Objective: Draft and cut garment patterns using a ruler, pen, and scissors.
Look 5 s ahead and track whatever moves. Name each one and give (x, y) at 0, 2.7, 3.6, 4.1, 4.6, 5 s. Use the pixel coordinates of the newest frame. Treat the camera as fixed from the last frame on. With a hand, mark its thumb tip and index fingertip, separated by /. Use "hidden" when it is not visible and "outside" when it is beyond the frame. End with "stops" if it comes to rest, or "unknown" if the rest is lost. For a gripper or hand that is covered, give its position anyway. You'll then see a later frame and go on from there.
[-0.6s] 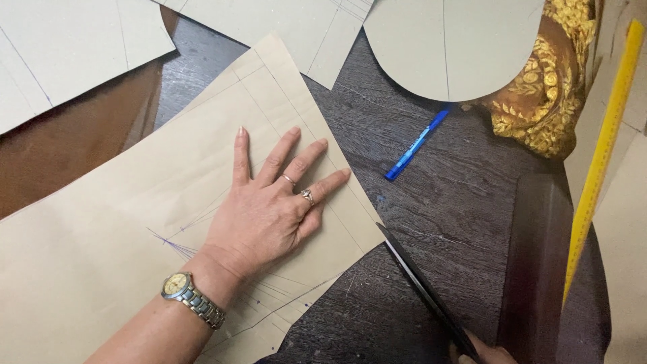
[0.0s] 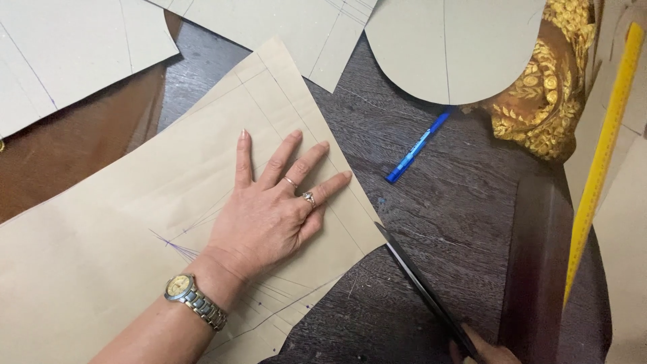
black tailor's scissors with green handles: (435, 303) (430, 296) (427, 289) stops
left hand: (327, 216)/(349, 176) (371, 243)/(359, 248) (313, 186)/(327, 147) stops
right hand: (456, 346)/(462, 321) (459, 355)/(460, 322) (456, 328)/(439, 317) (444, 328)/(440, 309) (449, 333)/(443, 306) (445, 317)/(447, 326)

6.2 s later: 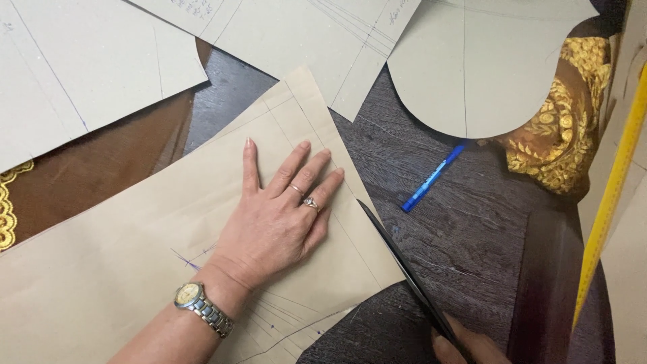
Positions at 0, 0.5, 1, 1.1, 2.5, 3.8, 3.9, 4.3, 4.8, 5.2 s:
black tailor's scissors with green handles: (424, 298) (413, 282) (414, 281) (415, 283) (394, 250) (375, 229) (375, 229) (362, 215) (376, 239) (374, 238)
tan bodice pattern with fanned dart lines: (188, 260) (188, 260) (188, 260) (188, 260) (188, 260) (188, 260) (188, 260) (178, 266) (183, 289) (177, 289)
left hand: (330, 216)/(341, 168) (326, 208)/(326, 161) (324, 208)/(326, 161) (322, 207)/(325, 160) (314, 196)/(299, 144) (309, 198)/(293, 143) (308, 198)/(293, 143) (311, 199)/(295, 145) (320, 226)/(306, 173) (321, 227)/(307, 174)
right hand: (440, 335)/(434, 345) (427, 327)/(415, 299) (430, 322)/(416, 298) (432, 318)/(413, 322) (393, 292)/(383, 249) (363, 235)/(343, 223) (361, 236)/(341, 228) (348, 222)/(328, 200) (363, 245)/(349, 231) (362, 247)/(345, 233)

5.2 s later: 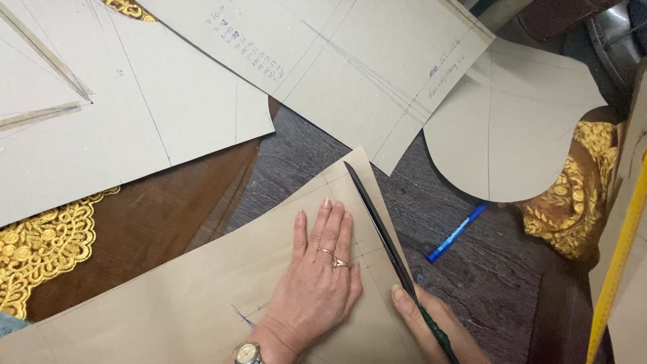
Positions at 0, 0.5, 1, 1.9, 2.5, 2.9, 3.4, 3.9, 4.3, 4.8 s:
black tailor's scissors with green handles: (405, 280) (406, 278) (406, 276) (447, 250) (516, 318) (506, 306) stops
tan bodice pattern with fanned dart lines: (227, 309) (227, 309) (227, 309) (241, 310) (271, 307) (200, 205) (176, 204) (180, 210) stops
yellow ruler: (617, 260) (617, 260) (617, 260) (617, 260) (617, 260) (617, 260) (617, 260) (588, 287) outside (286, 266)
thin tapered strip of tan paper: hidden hidden hidden (436, 242) (436, 242) (436, 242) (436, 242) (505, 289) (525, 211) (525, 211)
left hand: (357, 265)/(351, 216) (358, 264)/(352, 215) (359, 264)/(353, 216) (274, 252)/(260, 205) (280, 236)/(278, 246) (303, 141)/(303, 155) (349, 247)/(372, 228) (430, 307)/(457, 292) (431, 315)/(428, 307) (326, 289)/(356, 263)
right hand: (393, 287)/(373, 271) (392, 284)/(370, 277) (395, 284)/(385, 302) (443, 276)/(457, 265) (485, 332)/(523, 320) (484, 334)/(518, 312) (571, 307)/(568, 299) (570, 319)/(602, 306) outside (344, 318)/(348, 266)

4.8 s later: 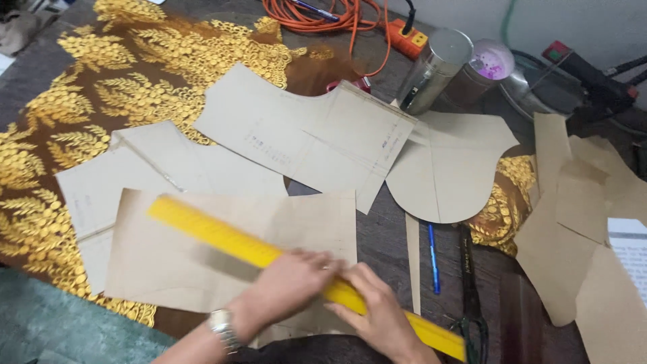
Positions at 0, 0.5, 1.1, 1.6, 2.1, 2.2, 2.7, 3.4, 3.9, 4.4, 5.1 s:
yellow ruler: (303, 275) (239, 260) (248, 256) (246, 260) (245, 259) (246, 259) (246, 259) (244, 261) (241, 266) (240, 266) (237, 262)
blue ballpoint pen: (434, 259) (434, 243) (401, 281) (388, 282) (388, 282) (389, 282) (388, 281) (388, 283) (387, 256) (381, 254) (387, 279)
left hand: (327, 283)/(343, 265) (276, 272)/(277, 244) (284, 268)/(302, 253) (288, 264)/(305, 255) (288, 265)/(305, 255) (288, 264)/(304, 255) (288, 264)/(304, 254) (299, 277)/(301, 270) (320, 305)/(334, 278) (326, 304)/(332, 288) (291, 263)/(287, 256)
right hand: (340, 301)/(339, 269) (431, 254)/(437, 238) (389, 272)/(396, 255) (366, 277)/(379, 262) (366, 278)/(379, 261) (365, 277)/(379, 261) (366, 276)/(378, 261) (365, 276)/(378, 261) (364, 252)/(356, 253) (357, 248)/(355, 251) (366, 279)/(369, 249)

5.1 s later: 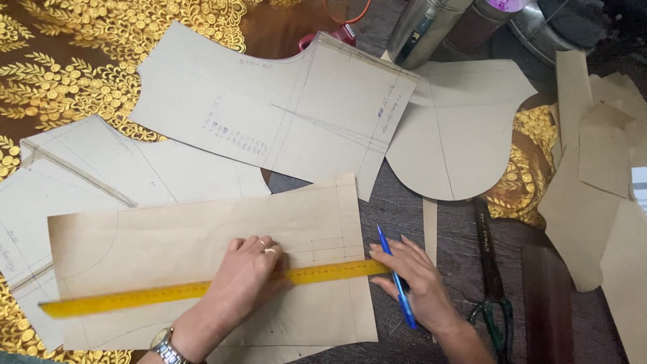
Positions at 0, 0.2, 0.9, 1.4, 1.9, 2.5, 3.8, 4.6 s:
yellow ruler: (217, 287) (223, 260) (225, 264) (224, 265) (224, 266) (223, 266) (226, 264) (356, 157)
blue ballpoint pen: (396, 276) (394, 257) (394, 261) (395, 262) (394, 261) (394, 260) (418, 227) (470, 270)
left hand: (283, 276)/(277, 269) (287, 246)/(276, 240) (282, 264)/(300, 250) (282, 263)/(300, 251) (279, 264)/(299, 251) (282, 265)/(303, 252) (282, 265)/(302, 251) (328, 270)/(329, 243)
right hand: (373, 282)/(374, 250) (371, 259)/(376, 232) (369, 262)/(376, 238) (369, 262)/(375, 238) (368, 262)/(375, 239) (371, 262)/(376, 237) (388, 228)/(382, 229) (448, 264)/(465, 241)

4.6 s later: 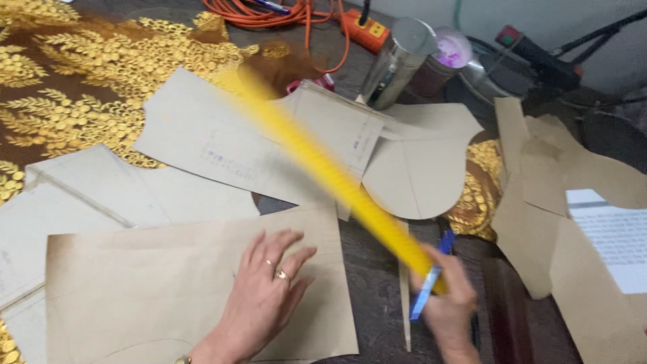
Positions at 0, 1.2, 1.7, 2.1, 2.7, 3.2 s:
yellow ruler: (334, 182) (580, 241) (568, 239) stops
blue ballpoint pen: (432, 276) (601, 264) (550, 202) (578, 246) (567, 271) (633, 205)
thin tapered strip of tan paper: (404, 288) (424, 279) (424, 254) (480, 247) hidden hidden
left hand: (309, 276)/(310, 252) (410, 266)/(385, 251) (393, 278)/(386, 276) (457, 269)/(454, 269) (545, 282)/(545, 269) (404, 313)/(399, 261)
right hand: (414, 272)/(427, 251) (596, 249)/(588, 239) (549, 208)/(550, 190) (559, 237)/(555, 221) (539, 262)/(530, 245) (601, 201)/(605, 187)

